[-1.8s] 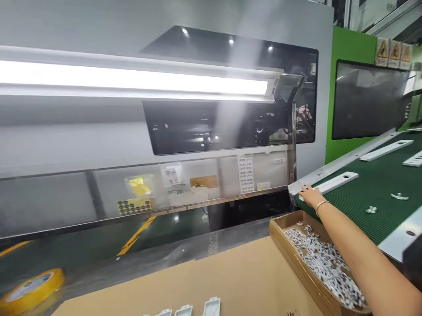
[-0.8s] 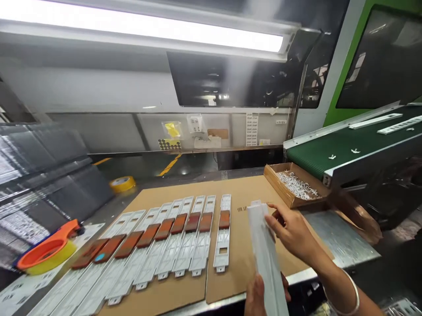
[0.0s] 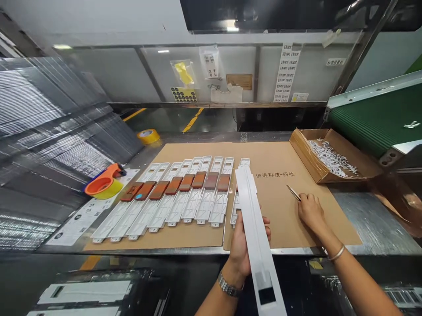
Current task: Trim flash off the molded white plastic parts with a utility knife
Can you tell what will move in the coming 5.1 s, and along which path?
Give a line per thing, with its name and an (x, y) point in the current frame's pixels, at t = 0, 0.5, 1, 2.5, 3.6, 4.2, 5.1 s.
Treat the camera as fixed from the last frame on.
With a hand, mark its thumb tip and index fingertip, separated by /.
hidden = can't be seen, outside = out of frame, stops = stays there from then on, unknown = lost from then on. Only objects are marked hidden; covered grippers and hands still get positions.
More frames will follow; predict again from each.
long white plastic part: (256, 237) (233, 218) (228, 214) (231, 213) (235, 204) (217, 199) (219, 201)
utility knife: (295, 194) (301, 257) hidden (264, 271) (273, 276) (285, 242) (286, 240)
left hand: (245, 211)/(261, 209) (217, 192)/(232, 185) (212, 189)/(222, 180) (215, 189)/(225, 179) (217, 186)/(229, 179) (234, 198)/(214, 192) (233, 199)/(217, 198)
right hand: (296, 200)/(298, 199) (302, 258)/(290, 256) unknown

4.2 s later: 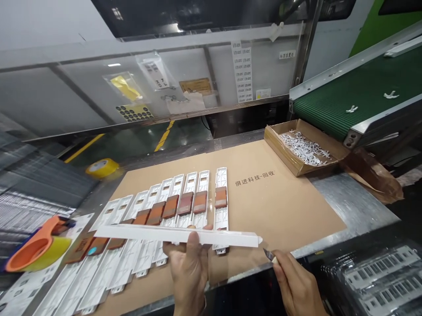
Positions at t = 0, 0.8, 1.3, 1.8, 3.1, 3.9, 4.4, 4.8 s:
long white plastic part: (179, 235) (182, 237) (207, 245) (192, 228) (207, 229) (203, 221) (184, 230) (173, 236)
utility knife: (271, 257) (271, 255) (295, 250) (289, 249) (253, 282) (251, 306) (255, 282) (259, 265)
left hand: (199, 230)/(178, 225) (197, 232)/(184, 230) (206, 241)/(218, 235) (171, 249)/(199, 234) (217, 225)/(211, 221) (209, 223)/(209, 219) (198, 228)/(198, 221) (208, 237)/(197, 233)
right hand: (277, 267)/(269, 255) (279, 264)/(274, 249) (285, 252)/(283, 231) (270, 252)/(267, 248) (259, 282)/(267, 301) (256, 305)/outside unknown

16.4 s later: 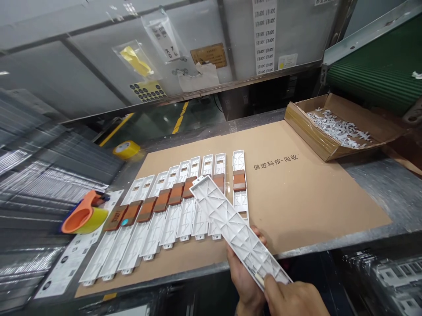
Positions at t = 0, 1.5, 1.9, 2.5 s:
long white plastic part: (241, 239) (214, 210) (222, 205) (232, 199)
left hand: (231, 239)/(248, 229) (204, 211)/(225, 205) unknown

